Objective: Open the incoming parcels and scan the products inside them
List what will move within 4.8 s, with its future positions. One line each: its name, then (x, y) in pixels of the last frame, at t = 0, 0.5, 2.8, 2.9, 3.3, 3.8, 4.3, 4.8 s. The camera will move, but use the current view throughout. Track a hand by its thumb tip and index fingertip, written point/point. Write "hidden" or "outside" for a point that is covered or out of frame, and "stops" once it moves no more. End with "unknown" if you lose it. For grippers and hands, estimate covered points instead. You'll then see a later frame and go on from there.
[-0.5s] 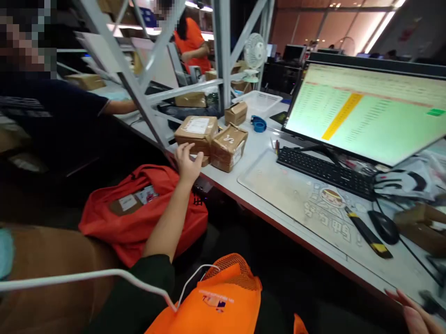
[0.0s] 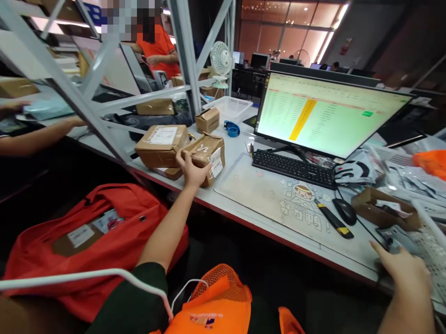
small taped cardboard parcel: (206, 159) (242, 178) (225, 179) (222, 179) (217, 182) (200, 178) (237, 177) (232, 175)
grey corded barcode scanner: (392, 244) (393, 236) (396, 254) (397, 257) (399, 264) stops
black and yellow utility knife: (334, 220) (334, 220) (334, 220) (334, 220) (333, 218) (331, 216) (310, 214) (255, 201)
left hand: (209, 163)/(196, 153) (236, 181)/(223, 169) (220, 181)/(211, 162) unknown
right hand: (374, 245)/(403, 255) (383, 247)/(395, 252) (391, 249)/(399, 260) (361, 219)/(361, 222) (309, 178)/(315, 172) (326, 216)/(334, 212) (310, 220)/(311, 208) (258, 207)/(257, 195)

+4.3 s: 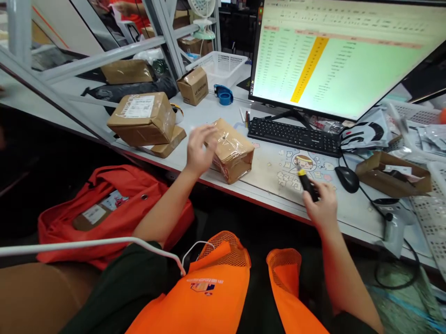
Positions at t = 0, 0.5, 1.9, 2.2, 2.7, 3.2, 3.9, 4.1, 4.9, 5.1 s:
small taped cardboard parcel: (231, 150) (226, 149) (231, 156) (226, 156) (234, 159) (259, 167) (272, 170) (267, 172) (255, 166) (259, 181)
black and yellow utility knife: (308, 185) (250, 174) (270, 187) (257, 184) (299, 171) (246, 171) (313, 177) (320, 182) (325, 188) (325, 188)
clear bubble wrap bag: hidden hidden hidden hidden hidden hidden hidden hidden (258, 162) (261, 172)
left hand: (223, 143)/(218, 133) (229, 162)/(235, 146) (246, 180)/(241, 160) (239, 180)/(235, 163) (228, 173)/(226, 146) (242, 182)/(240, 171) (249, 173)/(244, 175) (254, 156)/(256, 147) (257, 127)/(261, 133) (249, 138)/(251, 142)
right hand: (307, 190)/(309, 179) (251, 180)/(249, 169) (272, 192)/(268, 181) (259, 190)/(254, 178) (298, 178)/(297, 164) (252, 178)/(249, 166) (316, 182)/(315, 186) (318, 181)/(319, 185) (268, 173)/(271, 163) (279, 192)/(277, 190)

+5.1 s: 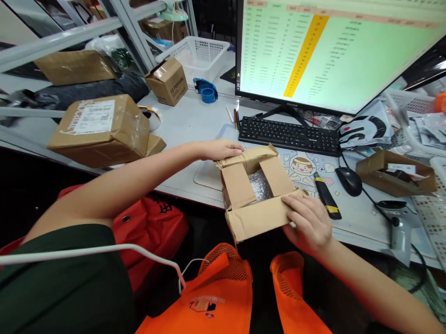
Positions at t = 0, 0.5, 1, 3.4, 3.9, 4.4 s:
small taped cardboard parcel: (256, 190) (260, 202) (264, 180) hidden hidden hidden
clear bubble wrap bag: (259, 186) (260, 198) hidden hidden (334, 173) (296, 183)
left hand: (241, 150)/(245, 153) (251, 206)/(242, 194) unknown
right hand: (286, 222)/(283, 222) (287, 189)/(290, 180) (309, 230)/(308, 200) unknown

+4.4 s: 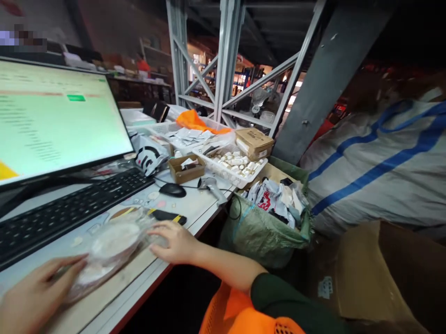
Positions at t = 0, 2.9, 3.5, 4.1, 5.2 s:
round white jar: (114, 245) (47, 316) (78, 332) outside outside
white jar lid with lettering: hidden hidden (89, 322) (126, 329) outside
left hand: (87, 253)/(94, 255) (52, 303)/(36, 307) unknown
right hand: (152, 247)/(150, 232) (236, 200)/(240, 201) outside/(67, 305) (123, 306)/(93, 284) outside

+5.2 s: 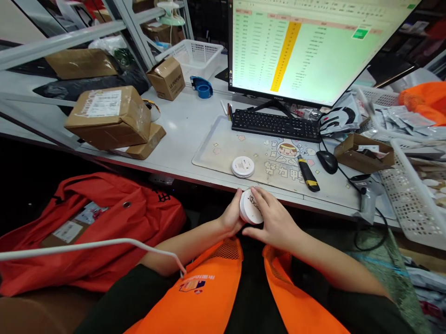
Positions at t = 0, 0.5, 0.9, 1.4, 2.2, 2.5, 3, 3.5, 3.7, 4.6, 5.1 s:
round white jar: (251, 208) (241, 208) (233, 191) (241, 195) (241, 195) (243, 199) (234, 185) (265, 200) (266, 201) (275, 199) (277, 202)
white jar lid with lettering: (253, 206) (280, 196) (274, 169) (274, 169) (274, 169) (274, 169) (274, 179) (279, 193) (279, 199) (281, 197) (279, 204)
left hand: (242, 188)/(260, 190) (239, 183)/(258, 198) (218, 173)/(242, 175) (231, 177)/(251, 178) (233, 180)/(248, 181) (234, 184)/(248, 184) (223, 170)/(239, 167) (263, 200)/(270, 186) (267, 204)/(274, 187) (284, 216)/(278, 182) (277, 218)/(283, 191)
right hand: (246, 230)/(248, 192) (269, 217)/(279, 185) (260, 190)/(269, 174) (254, 201)/(252, 201) (239, 205)/(240, 206) (240, 203)/(248, 188) (279, 188)/(279, 191) (268, 200)/(282, 180) (272, 214)/(280, 188) (295, 199)/(284, 179) (286, 183)/(273, 175)

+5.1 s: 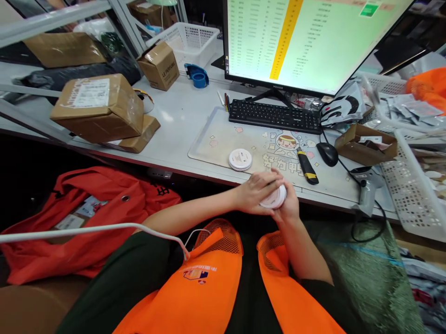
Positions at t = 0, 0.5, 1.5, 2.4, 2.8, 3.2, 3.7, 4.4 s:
grey corded barcode scanner: (367, 193) (367, 193) (367, 193) (367, 193) (367, 193) (367, 193) (367, 193) (374, 185)
round white jar: (273, 196) (272, 163) (272, 163) (272, 163) (272, 163) (272, 163) (272, 163) hidden
round white jar: (240, 160) (245, 163) (239, 191) (257, 190) (262, 192) (278, 213) (285, 202) (282, 168)
white jar lid with lettering: (276, 198) (273, 161) (273, 161) (273, 161) (273, 161) (273, 161) (273, 161) hidden
white jar lid with lettering: hidden (249, 162) (285, 195) (261, 190) (266, 193) hidden hidden hidden
left hand: (273, 211)/(280, 185) (237, 156)/(246, 148) (237, 174)/(255, 184) (253, 176)/(264, 180) (265, 184)/(271, 181) (267, 233)/(283, 217) (288, 224)/(294, 189) (288, 173)/(276, 152)
right hand: (283, 176)/(270, 169) (246, 167)/(254, 147) (284, 214)/(279, 175) (252, 203)/(263, 180) (261, 207)/(266, 180) (277, 188)/(265, 191) (302, 185)/(283, 183) (356, 186)/(368, 189)

